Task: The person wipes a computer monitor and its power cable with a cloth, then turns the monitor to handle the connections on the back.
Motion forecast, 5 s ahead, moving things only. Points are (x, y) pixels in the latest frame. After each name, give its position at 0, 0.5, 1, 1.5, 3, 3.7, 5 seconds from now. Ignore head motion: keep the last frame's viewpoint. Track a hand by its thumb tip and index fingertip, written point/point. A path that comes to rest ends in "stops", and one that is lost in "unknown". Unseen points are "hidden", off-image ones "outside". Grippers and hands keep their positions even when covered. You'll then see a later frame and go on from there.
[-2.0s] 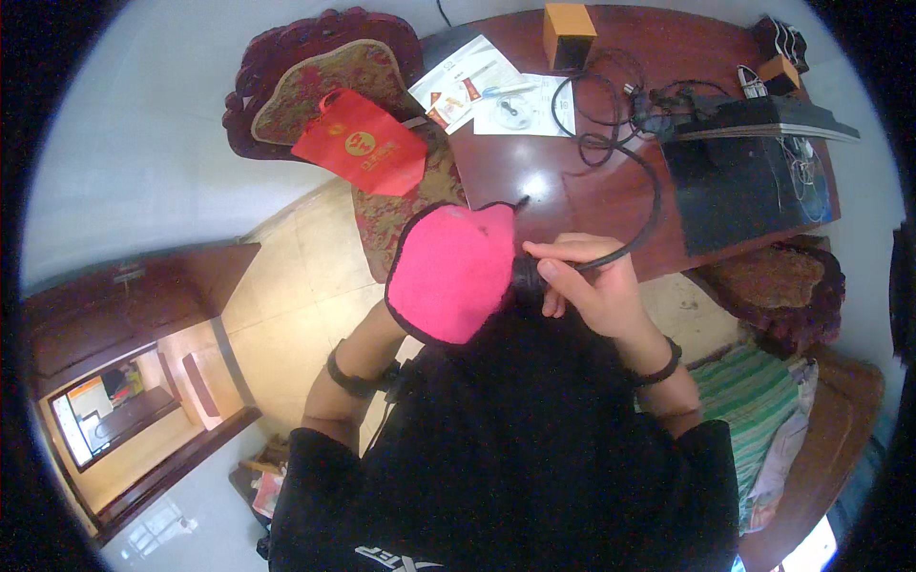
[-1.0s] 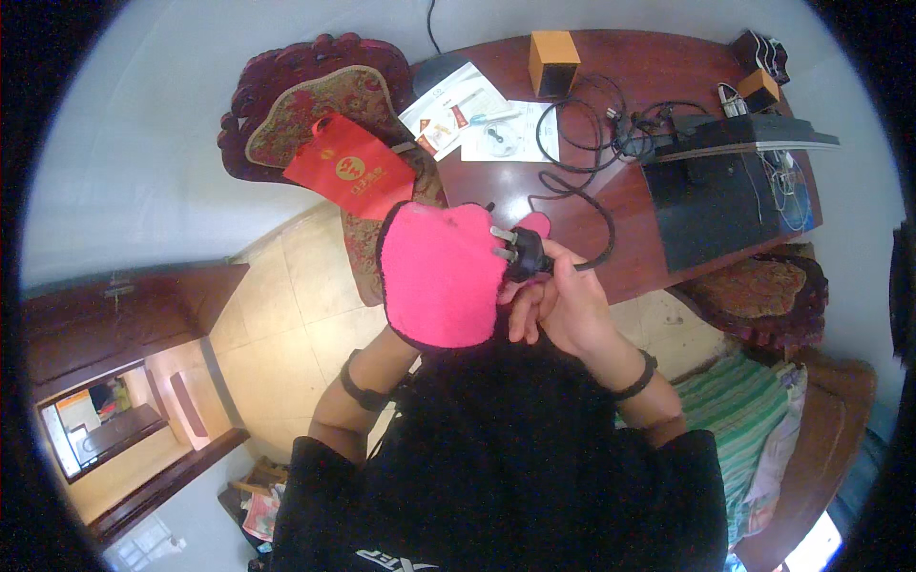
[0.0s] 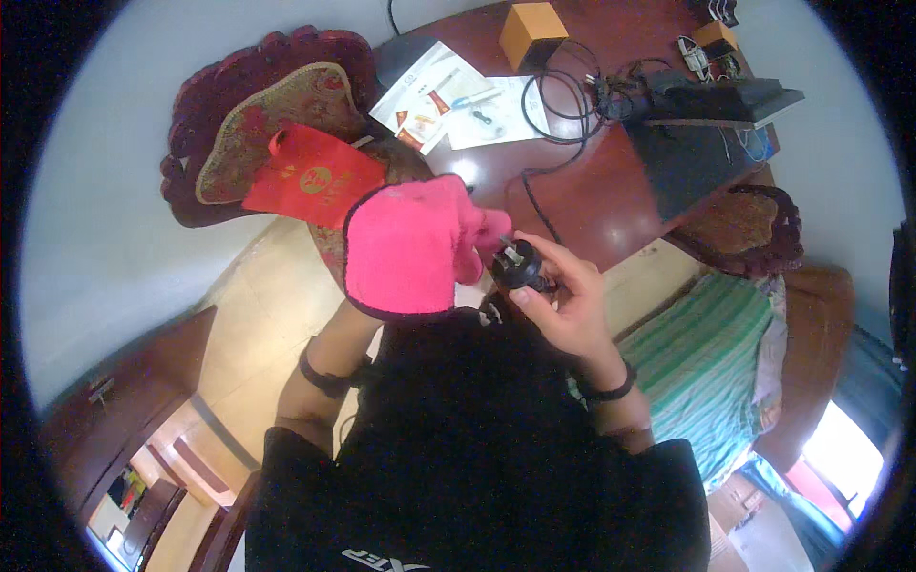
pink cleaning cloth: (412, 247) (395, 255) (375, 266) (361, 313) (350, 316) (375, 319) (340, 338)
black power cable with plug: (541, 217) (490, 192) (493, 197) (443, 232) (500, 256) (501, 258) (468, 252)
left hand: (471, 241)/(484, 212) (411, 243)/(417, 209) (417, 256)/(417, 204) (412, 341)/(433, 308) (408, 327)/(397, 307) (418, 341)/(409, 313) (409, 344)/(398, 315)
right hand: (511, 289)/(517, 233) (476, 280)/(492, 212) (439, 265)/(460, 218) (436, 336)/(447, 270) (441, 326)/(440, 310) (455, 337)/(441, 322) (448, 342)/(461, 292)

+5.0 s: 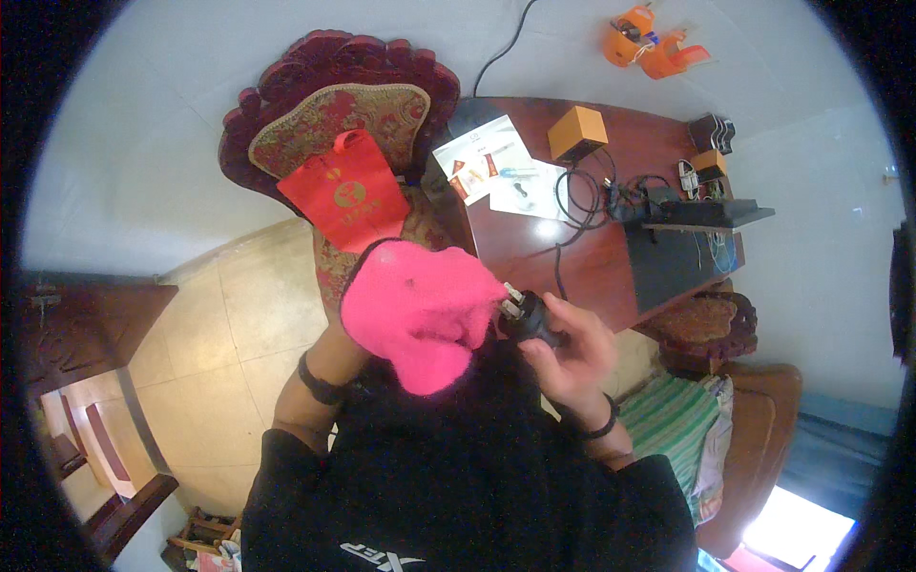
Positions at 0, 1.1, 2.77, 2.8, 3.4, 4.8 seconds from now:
pink cleaning cloth: (422, 310) (467, 306) (437, 297) (438, 297) (447, 298) (425, 286)
black power cable with plug: (558, 265) (545, 262) (548, 248) (548, 248) (516, 250) (554, 238)
left hand: (494, 328)/(495, 298) (513, 334)/(514, 304) (482, 295)/(475, 282) (483, 295)/(476, 282) (489, 322)/(492, 306) (485, 307)/(471, 283)
right hand: (515, 340)/(545, 295) (566, 322)/(528, 295) (505, 320)/(530, 269) (504, 321)/(528, 271) (537, 334)/(554, 287) (512, 294)/(552, 269)

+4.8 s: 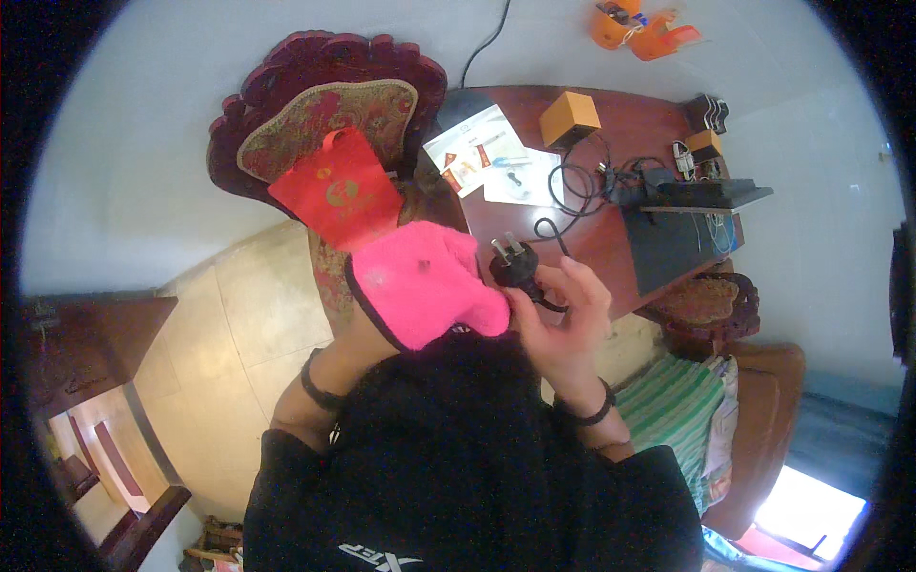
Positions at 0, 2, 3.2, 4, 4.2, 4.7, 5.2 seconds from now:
pink cleaning cloth: (422, 283) (566, 272) (583, 308) (581, 313) (576, 317) (596, 313) (575, 322)
black power cable with plug: (551, 229) (640, 268) (666, 253) (651, 269) (653, 278) stops
left hand: (485, 301)/(469, 278) (606, 308)/(606, 279) (602, 321)/(611, 285) (592, 330)/(603, 297) (588, 328)/(594, 289) (611, 335)/(615, 296) (587, 339)/(589, 305)
right hand: (512, 287)/(550, 260) (612, 302)/(622, 289) (615, 307)/(637, 260) (611, 322)/(623, 289) (606, 319)/(621, 286) (622, 337)/(624, 301) (616, 347)/(610, 309)

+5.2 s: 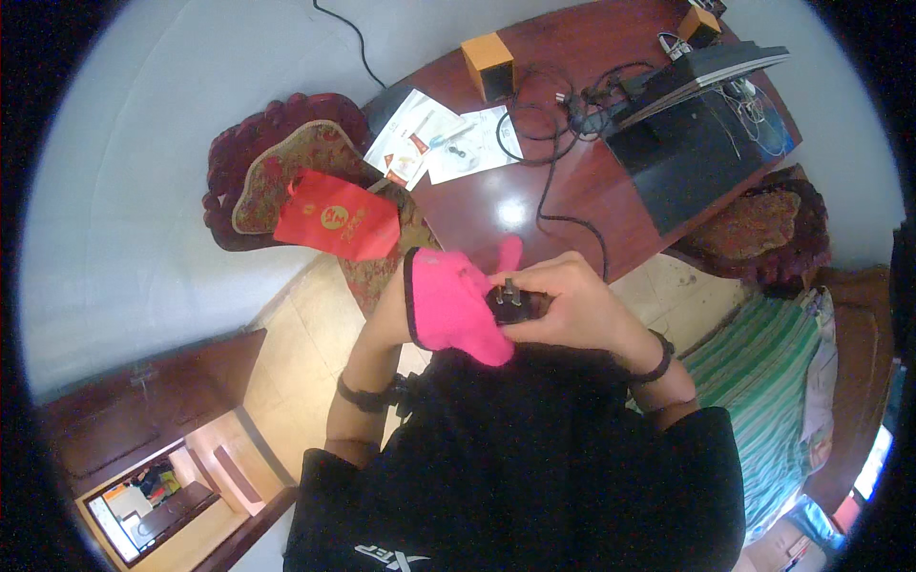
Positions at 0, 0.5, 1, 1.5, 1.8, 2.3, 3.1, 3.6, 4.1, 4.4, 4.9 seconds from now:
pink cleaning cloth: (455, 303) (445, 289) (440, 291) (470, 293) (478, 311) (462, 305) (449, 306) (469, 306) (496, 313) (527, 347) (497, 299)
black power cable with plug: (572, 220) (563, 228) (533, 200) (525, 212) (526, 214) (535, 212) (534, 208) (530, 214) (522, 224) (546, 212) (549, 428)
left hand: (477, 320)/(478, 279) (469, 304)/(466, 272) (484, 296)/(498, 273) (508, 300)/(512, 282) (498, 310)/(502, 283) (503, 322)/(518, 269) (485, 299)/(493, 268) (506, 305)/(518, 272) (510, 339)/(521, 320) (508, 367)/(535, 362) (460, 329)/(524, 340)
right hand: (510, 326)/(496, 280) (517, 314)/(492, 258) (535, 253)/(507, 231) (522, 289)/(519, 250) (522, 297)/(518, 265) (551, 292)/(541, 249) (552, 321)/(551, 246) (517, 305)/(532, 247) (536, 343)/(547, 312) (552, 412)/(579, 398) outside

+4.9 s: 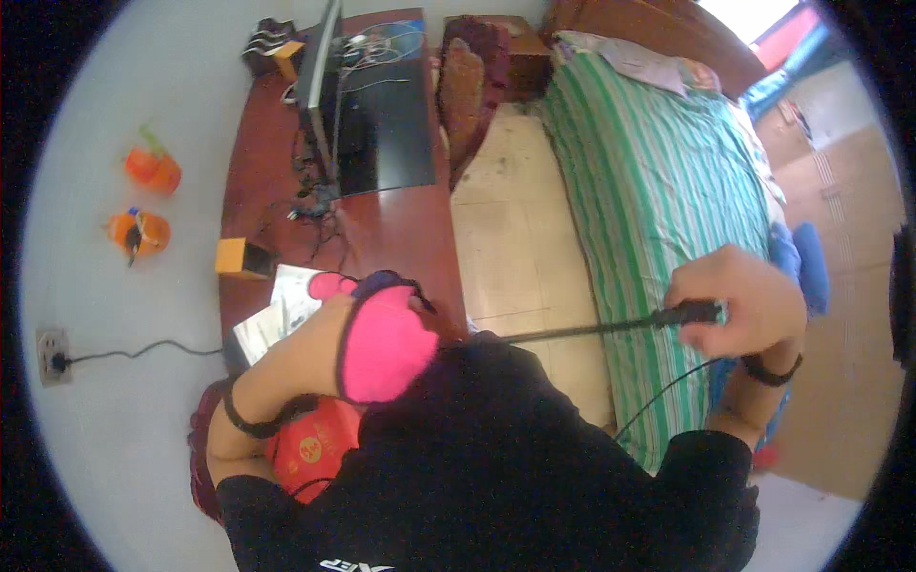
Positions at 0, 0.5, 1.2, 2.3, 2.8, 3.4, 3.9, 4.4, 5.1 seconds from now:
pink cleaning cloth: (388, 340) (377, 357) (512, 419) (443, 340) (470, 338) (557, 378) (599, 405) (681, 444) (666, 425)
black power cable with plug: (501, 339) (460, 319) (365, 386) (547, 351) (522, 376) (644, 439) (662, 439) (592, 384) (587, 383)
left hand: (401, 379)/(428, 333) (399, 395)/(401, 362) (512, 443)/(525, 419) (428, 357)/(422, 334) (482, 355)/(482, 348) (562, 398)/(560, 393) (600, 424)/(601, 419) (669, 462)/(680, 452) (666, 440)/(666, 432)
right hand: (696, 335)/(694, 307) (666, 324)/(675, 315) (549, 437)/(555, 408) (787, 375)/(783, 376) (800, 406)/(797, 390) (773, 467)/(774, 460) (745, 488)/(745, 485) (730, 469)/(733, 465) (734, 440)/(730, 437)

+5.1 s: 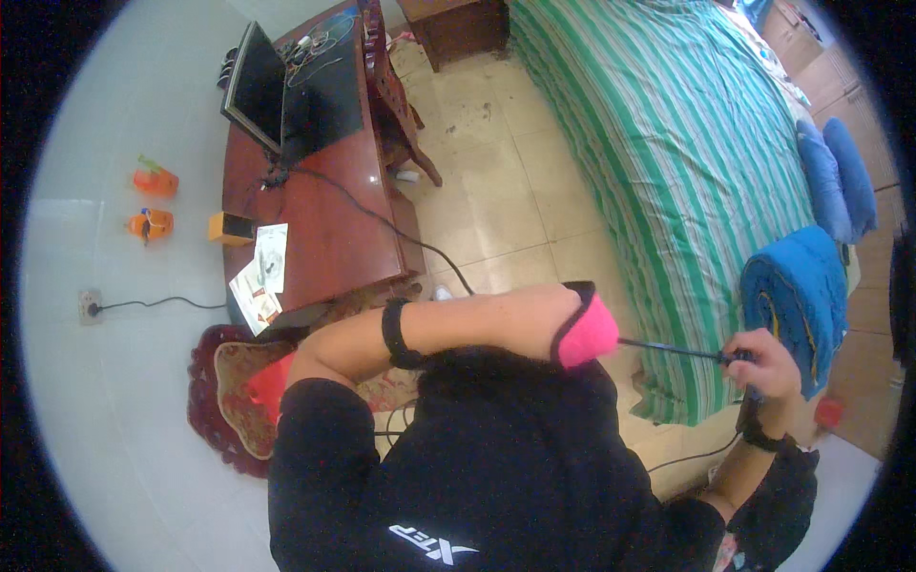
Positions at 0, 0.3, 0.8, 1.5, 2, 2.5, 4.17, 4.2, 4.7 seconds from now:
pink cleaning cloth: (587, 329) (502, 294) (347, 294) (319, 302) (330, 285) (297, 317) (344, 273) (343, 271) (317, 268)
black power cable with plug: (451, 267) (546, 296) (390, 259) (334, 256) (283, 259) (347, 256) (371, 246) (370, 246) (363, 248)
left hand: (588, 352)/(591, 341) (508, 311)/(518, 302) (353, 299)/(346, 291) (322, 310)/(318, 307) (337, 285)/(333, 285) (256, 368)/(265, 348) (284, 270)/(293, 269) (283, 270)/(292, 269) (277, 260)/(287, 255)
right hand: (729, 368)/(728, 364) (750, 289)/(742, 284) (618, 136)/(620, 135) (339, 149)/(335, 122) (325, 238)/(315, 243) (349, 247)/(350, 250) (352, 235)/(365, 228) (353, 235)/(366, 229) (376, 239)/(381, 229)

